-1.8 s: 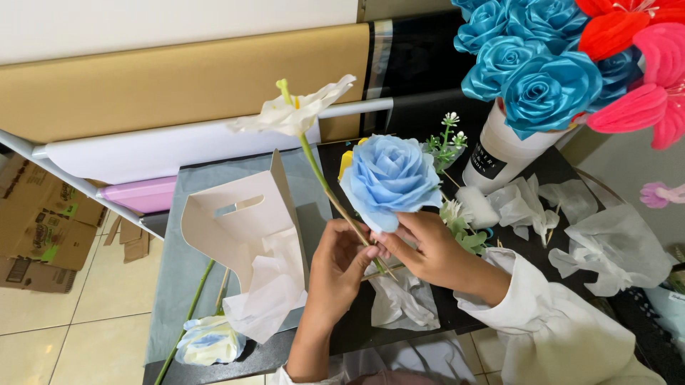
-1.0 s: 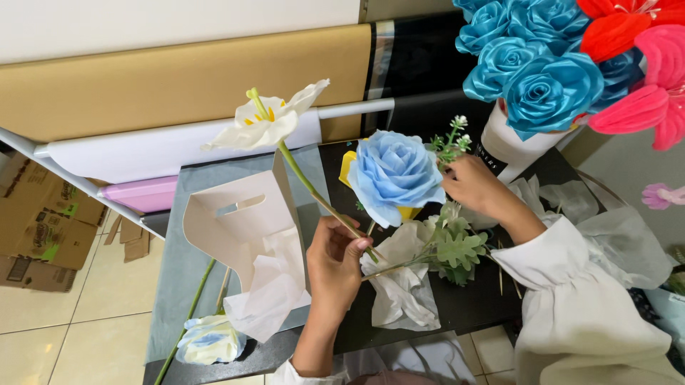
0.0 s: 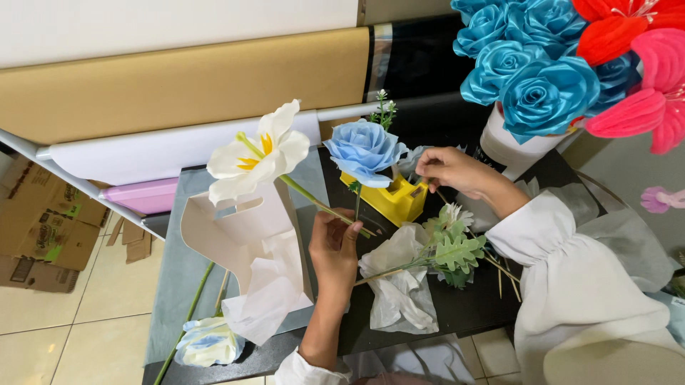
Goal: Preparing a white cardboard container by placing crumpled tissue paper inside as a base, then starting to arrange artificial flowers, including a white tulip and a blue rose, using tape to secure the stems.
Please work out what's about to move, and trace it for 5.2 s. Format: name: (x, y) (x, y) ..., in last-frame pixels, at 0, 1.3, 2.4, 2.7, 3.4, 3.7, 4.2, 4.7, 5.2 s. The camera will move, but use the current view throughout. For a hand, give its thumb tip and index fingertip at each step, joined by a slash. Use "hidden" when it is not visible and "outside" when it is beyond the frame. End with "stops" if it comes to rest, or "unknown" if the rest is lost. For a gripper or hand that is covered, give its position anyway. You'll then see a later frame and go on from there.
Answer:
white tulip and blue rose bunch: (360, 154) (354, 144) (365, 145) (367, 143) (368, 134) (385, 139) (376, 141) (384, 154) (383, 151)
small piece of clear tape: hidden hidden hidden hidden (414, 208) (383, 237) (375, 244) hidden hidden
left hand: (355, 229)/(346, 226) (358, 225)/(346, 218) (368, 228)/(354, 219) (369, 228)/(356, 220) (371, 231)/(354, 207) (374, 242)/(361, 208) (363, 237)/(362, 211) (370, 237)/(372, 236) (361, 236)/(367, 232)
right hand: (421, 178)/(419, 182) (422, 208)/(422, 207) (421, 206)/(422, 209) (418, 218)/(418, 220) (420, 220)/(418, 223) (394, 246)/(393, 252) (382, 251)/(383, 255) (381, 249)/(378, 253) (377, 249)/(374, 256)

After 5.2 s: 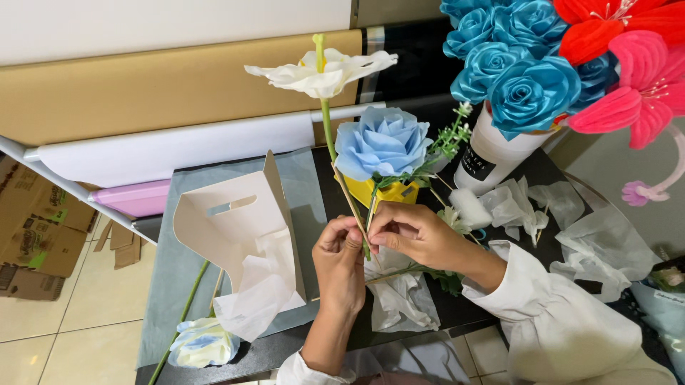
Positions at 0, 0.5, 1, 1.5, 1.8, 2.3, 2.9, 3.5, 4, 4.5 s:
white tulip and blue rose bunch: (377, 148) (373, 148) (383, 143) (388, 184) (369, 173) (357, 165) (358, 137) (335, 148) (306, 176) (308, 160)
right hand: (372, 242)/(370, 249) (365, 240)/(373, 241) (367, 236)/(376, 235) (374, 243)/(367, 243) (380, 241)/(369, 232) (370, 246)/(368, 238) (367, 241)/(370, 239) (367, 237)/(370, 238) (367, 236)/(376, 236) (368, 234)/(375, 234)

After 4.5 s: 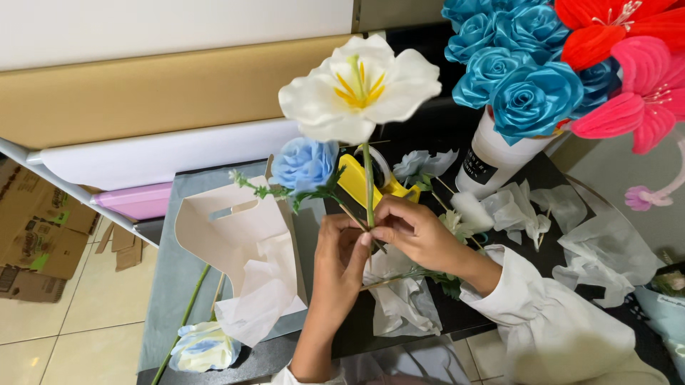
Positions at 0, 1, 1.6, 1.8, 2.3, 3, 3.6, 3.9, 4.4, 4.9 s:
white tulip and blue rose bunch: (310, 165) (323, 168) (276, 182) (285, 168) (301, 174) (320, 178) (334, 199) (340, 184) (349, 197) (323, 222)
left hand: (370, 244)/(365, 235) (378, 250)/(370, 242) (365, 244)/(355, 241) (365, 245)/(358, 237) (370, 249)/(364, 235) (370, 249)/(370, 239) (372, 254)/(367, 252) (372, 256)/(371, 252) (365, 257)/(365, 255) (359, 271)/(358, 251)
right hand: (371, 239)/(377, 239) (377, 241)/(384, 230) (375, 245)/(372, 237) (376, 244)/(371, 237) (379, 242)/(373, 245) (378, 245)/(379, 248) (382, 256)/(374, 253) (382, 256)/(380, 260) (379, 259)/(372, 241) (372, 267)/(368, 238)

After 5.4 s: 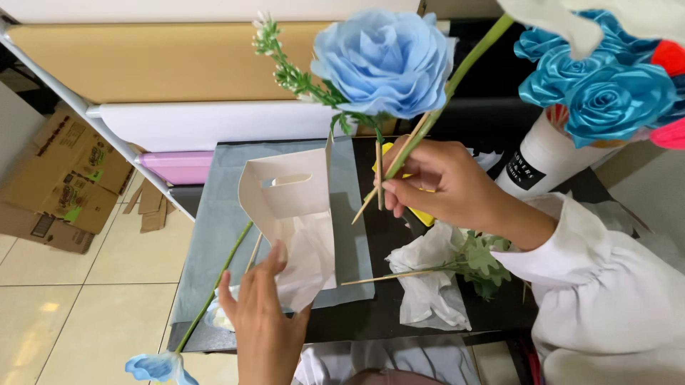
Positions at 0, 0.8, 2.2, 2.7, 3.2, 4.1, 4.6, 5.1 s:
white tulip and blue rose bunch: (387, 70) (404, 126) (367, 180) stops
white tissue paper sheet: (303, 262) (303, 262) (348, 297) (364, 264) (367, 265) (337, 216) (312, 217) (313, 223)
left hand: (314, 296)/(276, 261) outside/(197, 360) (280, 282)/(280, 284) (360, 304)/(332, 255) (356, 266)/(356, 240) (293, 261)/(285, 225) (299, 259)/(300, 227) (288, 260)/(270, 234)
right hand: (389, 196)/(386, 193) (406, 217)/(403, 214) (404, 308)/(375, 231) (423, 246)/(385, 217) (401, 271)/(383, 245) (366, 255)/(355, 192) (342, 246)/(328, 192) (339, 245)/(346, 226)

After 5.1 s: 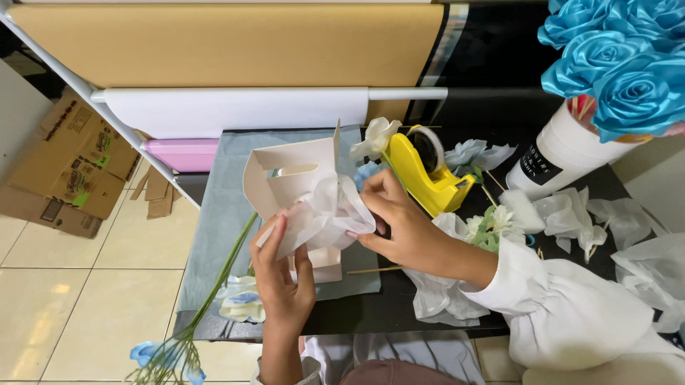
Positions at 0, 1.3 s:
white tissue paper sheet: (324, 216) (358, 214)
white cardboard container: (294, 192) (346, 183)
left hand: (298, 254)/(281, 227) (335, 252)/(337, 229)
right hand: (352, 240)/(359, 221) (379, 241)/(359, 207)

